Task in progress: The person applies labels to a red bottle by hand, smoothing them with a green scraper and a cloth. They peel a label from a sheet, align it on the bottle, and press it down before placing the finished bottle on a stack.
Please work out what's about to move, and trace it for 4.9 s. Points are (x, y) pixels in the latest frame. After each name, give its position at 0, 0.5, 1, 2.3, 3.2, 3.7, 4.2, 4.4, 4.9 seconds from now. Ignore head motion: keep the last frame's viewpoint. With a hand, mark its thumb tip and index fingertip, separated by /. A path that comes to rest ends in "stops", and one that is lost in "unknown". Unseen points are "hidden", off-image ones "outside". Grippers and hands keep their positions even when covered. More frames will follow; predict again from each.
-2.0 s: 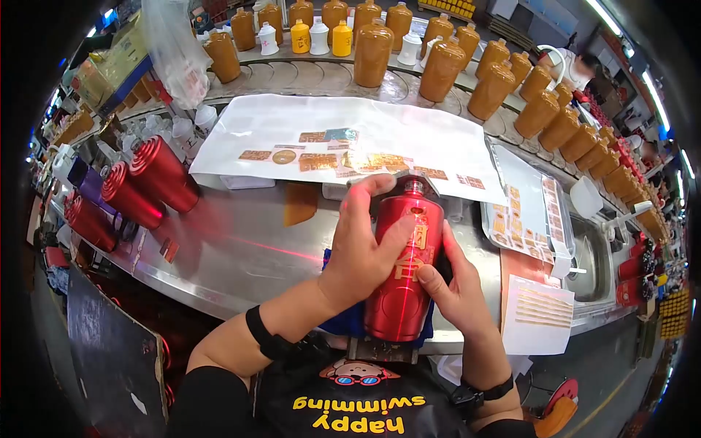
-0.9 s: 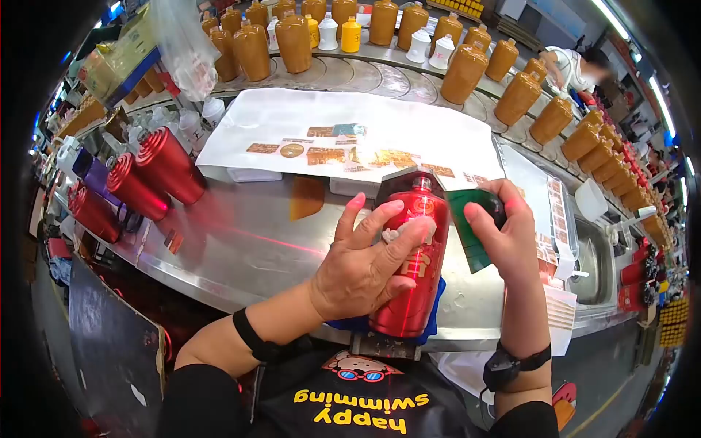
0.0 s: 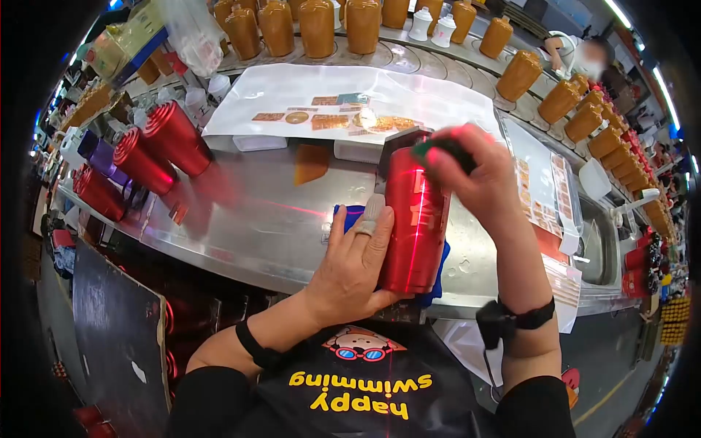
green scraper: (440, 153) (444, 255) hidden hidden hidden hidden hidden hidden hidden
clear label with round gold emblem: (383, 122) (383, 122) (383, 122) (383, 122) (383, 122) (383, 122) (383, 122) (392, 112) (369, 97)
left hand: (403, 298)/(387, 210) (402, 302)/(389, 222) (398, 258)/(409, 200) (340, 144)/(335, 119) (368, 114)/(368, 113) (375, 115)/(376, 112) (385, 111)/(381, 109) (383, 107)/(378, 103) (367, 95)/(365, 96)
right hand: (430, 165)/(436, 151) (442, 255)/(445, 237) (511, 162)/(489, 147) (431, 123)/(414, 118) (422, 126)/(409, 116) (453, 135)/(436, 127) (456, 140)/(438, 133) (452, 141)/(440, 131) (386, 83)/(394, 82)

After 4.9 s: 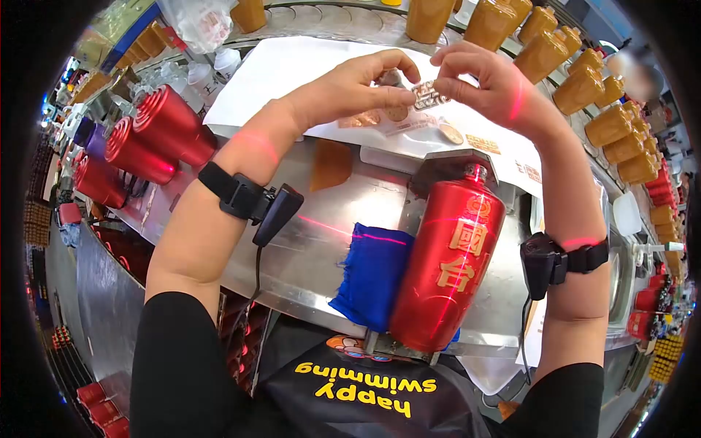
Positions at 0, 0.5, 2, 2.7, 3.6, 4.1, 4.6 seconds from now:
clear label with round gold emblem: (416, 101) (447, 73) (496, 44) (488, 23) (489, 62) (480, 78) (484, 79)
clear label with gold and blue patches: (386, 109) (396, 83) (480, 62) (467, 69) (474, 113) (449, 129) (476, 131)
left hand: (413, 98)/(408, 96) (385, 77)/(374, 80) (528, 39)/(528, 47) outside/(499, 1) (502, 14)/(500, 29) (507, 23)/(508, 41) (488, 20)/(501, 40)
right hand: (440, 85)/(449, 84) (505, 62)/(500, 64) (524, 39)/(522, 27) (500, 55)/(500, 65) (497, 75)/(500, 72) (504, 79)/(498, 66) (513, 85)/(516, 88)

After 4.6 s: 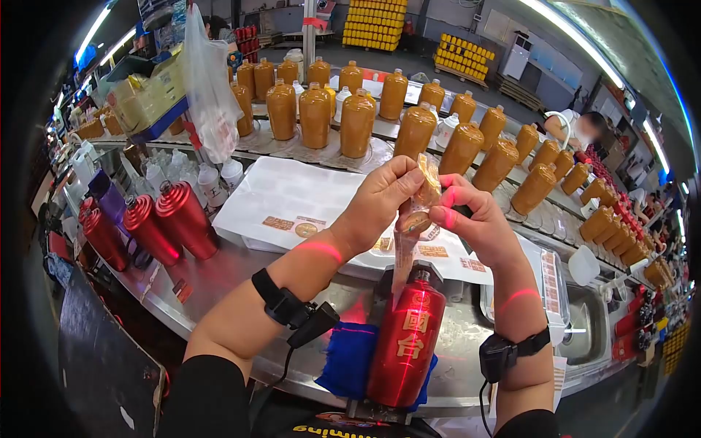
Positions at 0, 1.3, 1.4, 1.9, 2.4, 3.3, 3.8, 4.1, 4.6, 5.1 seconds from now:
green scraper: hidden (465, 238) (465, 238) (467, 246) (471, 250) (500, 271) (502, 260) (507, 280) (510, 307) (508, 307)
clear label with round gold emblem: (416, 214) (422, 215) (422, 216) (425, 218) (432, 220) (481, 242) (468, 237) (466, 256) (485, 271) (484, 278)
clear label with gold and blue patches: (404, 254) (408, 255) (409, 255) (408, 247) (406, 248) (352, 223) (337, 221) stops
left hand: (418, 174)/(428, 183) (426, 186)/(423, 197) (423, 186)/(426, 191) (408, 207)/(418, 192) (399, 241)/(419, 196) (365, 192)/(373, 173) (465, 236)/(473, 237) (477, 246)/(485, 239) (476, 285)/(490, 254) (474, 304)/(493, 252)
right hand: (433, 216)/(437, 216) (439, 217)/(442, 223) (440, 215)/(443, 222) (447, 214)/(443, 226) (455, 217)/(448, 229) (505, 226)/(485, 219) (478, 248)/(480, 243) (484, 274)/(484, 270) (500, 288)/(493, 285) (494, 299)/(482, 253)

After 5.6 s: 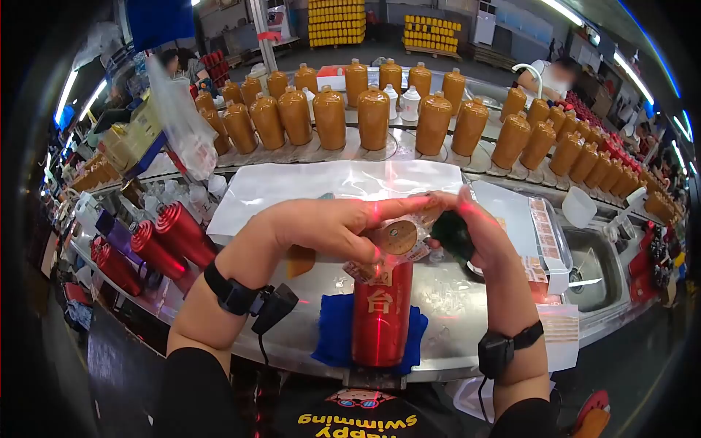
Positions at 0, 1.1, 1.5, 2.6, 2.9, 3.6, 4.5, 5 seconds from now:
green scraper: (451, 235) (452, 252) (461, 254) hidden hidden (467, 277) hidden hidden
clear label with round gold emblem: (399, 237) (399, 229) (403, 227) (403, 270) (404, 275) (404, 273) (396, 180) (381, 252)
left hand: (380, 263)/(421, 203) (377, 252)/(438, 188) (386, 247)/(436, 181) (385, 293)/(438, 222) (383, 298)/(437, 228) (372, 281)/(446, 219) (344, 164)/(361, 141) (361, 257)/(373, 249)
right hand: (462, 181)/(419, 203) (426, 252)/(427, 241) (440, 246)/(436, 238) (432, 278)/(429, 279) (435, 283)/(432, 284) (445, 265)/(451, 268) (410, 164)/(417, 161) (418, 230)/(447, 223)

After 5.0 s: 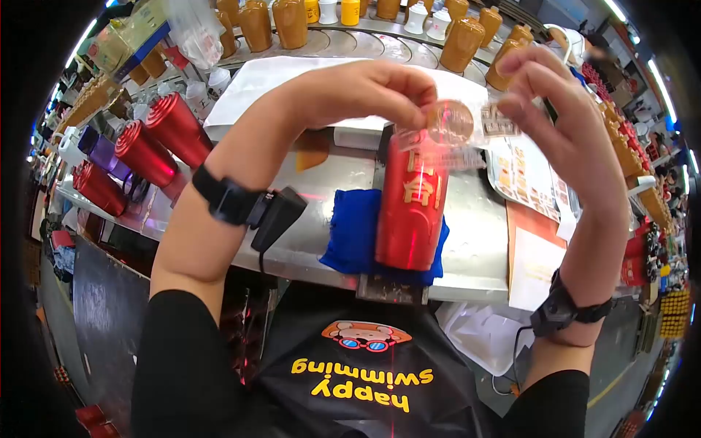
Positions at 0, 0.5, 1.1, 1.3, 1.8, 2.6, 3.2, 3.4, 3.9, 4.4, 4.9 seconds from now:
green scraper: hidden hidden hidden hidden hidden hidden (451, 248) (454, 250) (468, 250) (457, 261) (467, 245)
clear label with round gold emblem: (450, 123) (420, 234) (412, 230) stops
left hand: (424, 127)/(431, 125) (388, 226)/(384, 229) (384, 220)/(376, 223) (385, 219)/(376, 223) (384, 218)/(374, 223) (380, 220)/(370, 221) (406, 249)/(379, 182) (405, 252)/(378, 180) (390, 236)/(378, 182) (392, 239)/(379, 184) (410, 279)/(388, 187)
right hand: (503, 102)/(529, 106) (458, 233)/(471, 235) (448, 228)/(461, 231) (445, 228)/(458, 231) (446, 227)/(456, 231) (445, 225)/(448, 224) (427, 260)/(436, 257) (431, 257)/(436, 256) (438, 269)/(442, 246) (430, 283)/(430, 256) (452, 270)/(456, 242)

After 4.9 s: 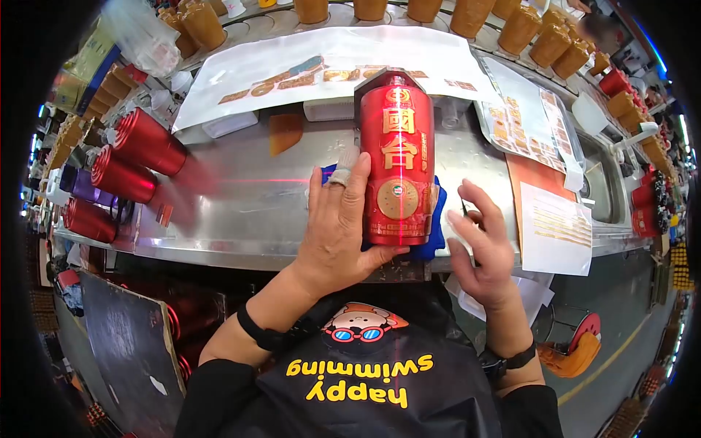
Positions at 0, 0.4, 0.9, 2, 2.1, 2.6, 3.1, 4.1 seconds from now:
green scraper: (466, 210) (465, 249) hidden hidden hidden (447, 211) stops
left hand: (406, 256)/(362, 156) (391, 254)/(375, 189) (400, 242)/(389, 179) (401, 194)/(361, 136) (410, 218)/(363, 136) (405, 247)/(354, 160) (404, 232)/(440, 203) (379, 183)/(359, 141)
right hand: (453, 240)/(452, 209) (464, 239)/(467, 223) (453, 206)/(443, 172) (436, 194)/(439, 193) (450, 186)/(452, 176) (449, 191)/(449, 182) (451, 193)/(452, 179) (445, 197)/(447, 184)

